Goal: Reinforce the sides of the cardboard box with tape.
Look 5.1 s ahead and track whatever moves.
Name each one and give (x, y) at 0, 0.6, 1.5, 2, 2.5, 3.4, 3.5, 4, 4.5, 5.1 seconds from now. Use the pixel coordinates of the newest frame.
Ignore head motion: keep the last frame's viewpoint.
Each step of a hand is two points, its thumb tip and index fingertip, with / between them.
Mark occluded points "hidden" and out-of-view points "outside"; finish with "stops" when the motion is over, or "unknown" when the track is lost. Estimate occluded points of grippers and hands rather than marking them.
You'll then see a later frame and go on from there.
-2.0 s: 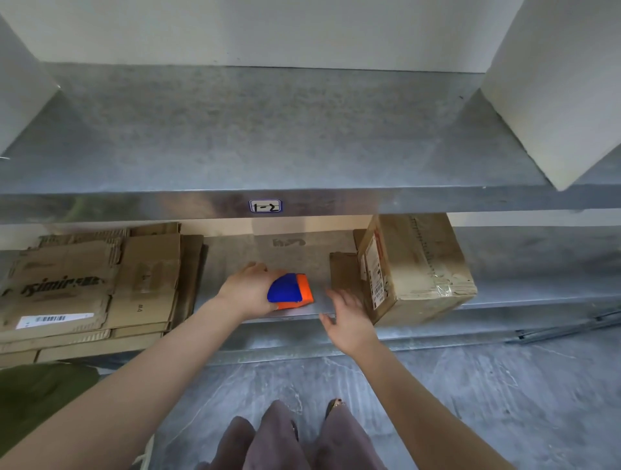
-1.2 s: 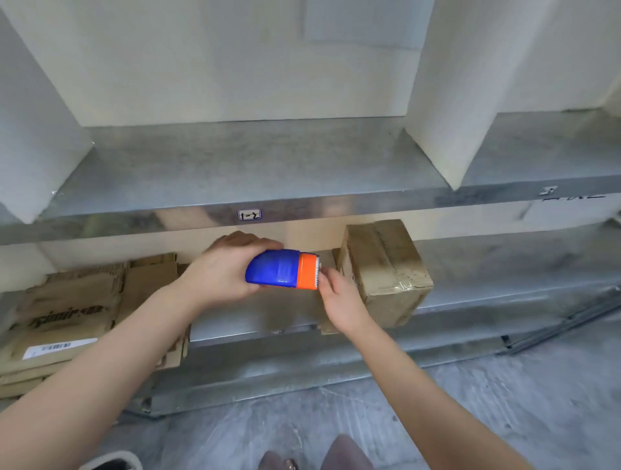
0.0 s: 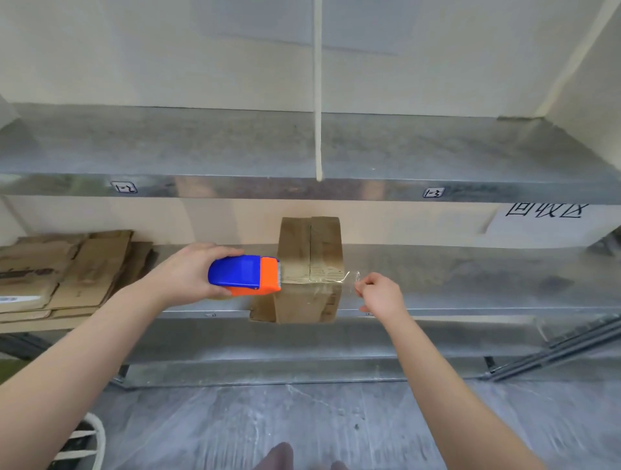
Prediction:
blue and orange tape dispenser: (238, 274) (241, 266) (194, 268) (173, 268) (213, 275) (200, 284) (201, 284) (191, 283) stops
left hand: (233, 294)/(243, 250) (238, 281)/(249, 240) (191, 292)/(204, 248) (167, 290)/(182, 248) (207, 285)/(226, 262) (196, 289)/(206, 268) (205, 290)/(212, 264) (288, 293)/(268, 258) (284, 284)/(271, 265) (281, 289)/(287, 259)
right hand: (360, 283)/(358, 289) (327, 282)/(328, 261) (318, 278)/(326, 258) (320, 279)/(330, 254) (321, 277)/(332, 254) (321, 279)/(331, 252) (320, 279)/(331, 253) (321, 286)/(338, 263) (316, 284)/(334, 268) (331, 288)/(330, 258)

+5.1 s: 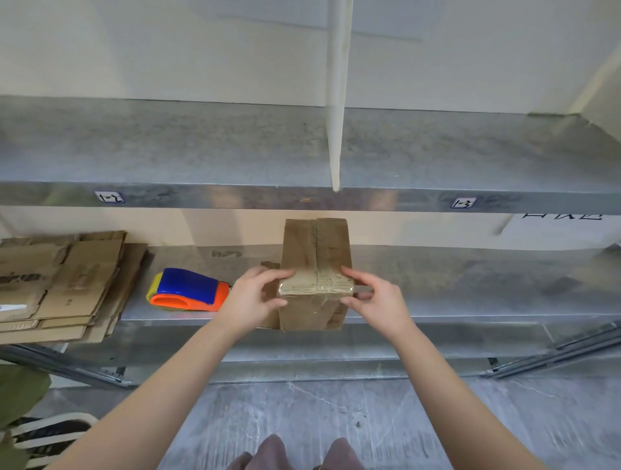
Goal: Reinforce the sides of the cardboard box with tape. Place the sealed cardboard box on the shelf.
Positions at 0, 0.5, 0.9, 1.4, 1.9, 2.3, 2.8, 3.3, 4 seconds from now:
brown cardboard box with white shipping label: (315, 272) (318, 271) (316, 281) (329, 283) (325, 269) (315, 279) (314, 277) (397, 280) outside
left hand: (287, 301)/(293, 269) (300, 288)/(289, 258) (305, 292)/(285, 257) (310, 278)/(288, 251) (305, 315)/(279, 253) (303, 309)/(283, 278) (283, 320)/(273, 290) (312, 319)/(313, 287) (557, 339)/(550, 311)
right hand: (341, 300)/(340, 268) (339, 287)/(353, 261) (338, 296)/(350, 268) (351, 275)/(364, 267) (362, 306)/(367, 263) (348, 327)/(354, 290) (320, 325)/(347, 288) (403, 330)/(427, 307) outside

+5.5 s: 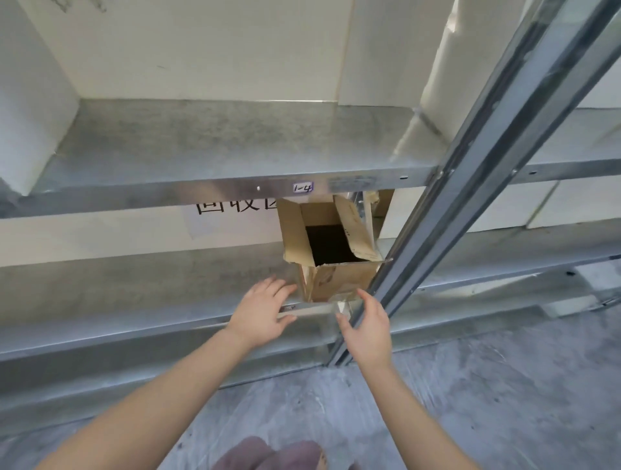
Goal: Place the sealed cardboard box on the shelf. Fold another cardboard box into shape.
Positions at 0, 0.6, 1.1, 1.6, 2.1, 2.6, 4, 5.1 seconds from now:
left hand: (297, 311)/(294, 280) outside outside outside outside outside outside outside
right hand: (339, 311)/(358, 289) (33, 364)/(58, 319) outside outside outside outside outside outside

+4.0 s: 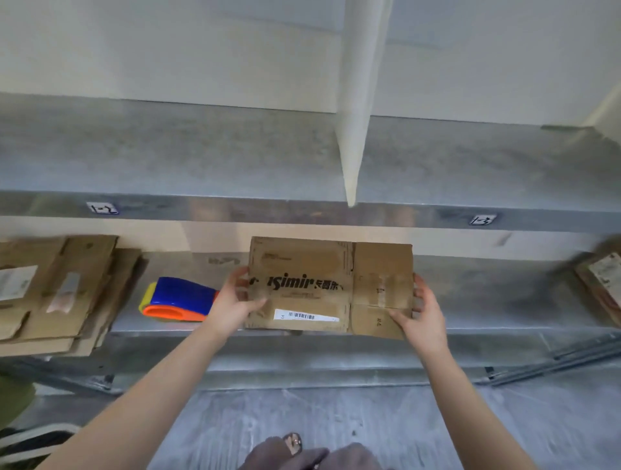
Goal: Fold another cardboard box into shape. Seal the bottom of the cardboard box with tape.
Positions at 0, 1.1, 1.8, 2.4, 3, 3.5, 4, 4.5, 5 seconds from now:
cardboard box with black Kimir logo: (330, 287) (346, 289) (339, 288) (344, 296) (351, 302) (337, 301) (341, 296) (346, 294) (346, 294)
left hand: (268, 297)/(251, 268) (316, 307)/(296, 270) (316, 286)/(286, 245) (322, 296)/(320, 274) (334, 305)/(325, 276) (318, 287)/(309, 263) (318, 283)/(314, 252) (203, 322)/(199, 298) (180, 320)/(188, 291)
right hand: (388, 312)/(412, 275) (394, 330)/(410, 280) (380, 293)/(401, 257) (382, 303)/(379, 276) (385, 303)/(385, 277) (369, 290)/(369, 265) (375, 279)/(374, 254) (256, 312)/(256, 287) (239, 318)/(248, 294)

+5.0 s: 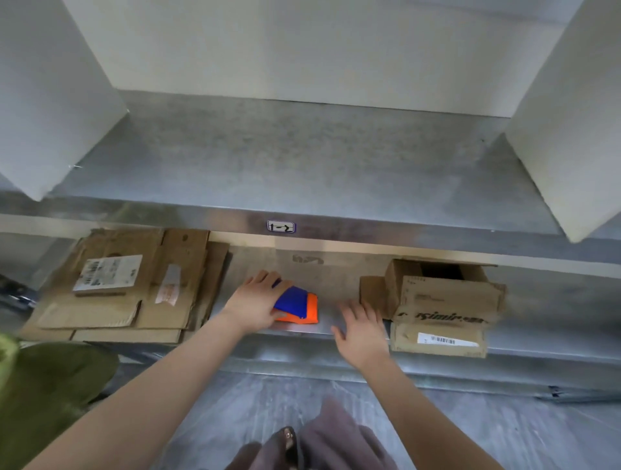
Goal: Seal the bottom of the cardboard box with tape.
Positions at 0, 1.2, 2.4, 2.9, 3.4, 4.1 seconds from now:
blue and orange tape dispenser: (287, 302) (297, 295) (438, 263) (425, 277) (426, 279) (430, 276)
left hand: (282, 322)/(285, 292) (287, 307)/(303, 275) (429, 276)/(429, 253) (420, 286)/(417, 270) (416, 283)/(417, 273) (418, 285)/(423, 270)
right hand: (335, 323)/(341, 299) (335, 309)/(333, 293) (545, 284)/(543, 289) (523, 282)/(521, 286) (500, 290)/(496, 293) (481, 308)/(484, 277)

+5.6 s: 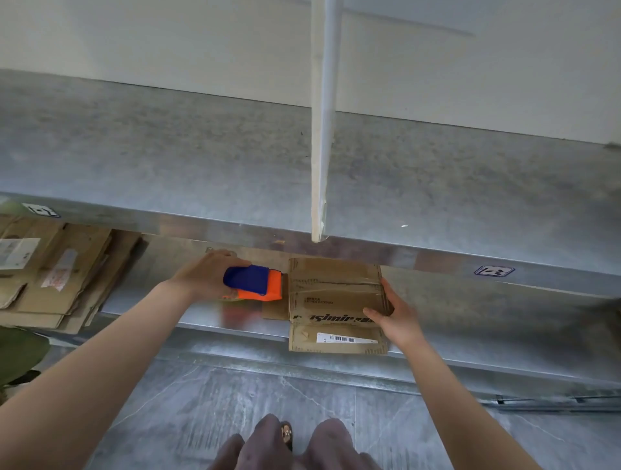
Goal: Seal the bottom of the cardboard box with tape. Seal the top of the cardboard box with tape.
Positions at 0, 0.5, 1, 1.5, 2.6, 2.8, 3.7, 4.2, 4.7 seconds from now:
blue and orange tape dispenser: (247, 282) (246, 281) (217, 284) (211, 284) stops
cardboard box with black Kimir logo: (337, 305) (337, 305) (336, 307) (336, 306) (332, 310) (336, 313) (328, 300) (330, 294) (330, 294)
left hand: (239, 293)/(250, 262) (244, 288)/(252, 259) (216, 295)/(224, 265) (327, 306)/(326, 272) (313, 305)/(301, 276) (302, 293)/(300, 283) (308, 328)/(303, 303) (217, 309)/(219, 279) (212, 295)/(220, 265)
right hand: (363, 310)/(381, 277) (362, 309)/(382, 277) (363, 312)/(384, 281) (350, 304)/(359, 278) (359, 303)/(376, 280) (361, 304)/(378, 275) (326, 324)/(343, 292) (260, 311)/(263, 285) (249, 304)/(261, 282)

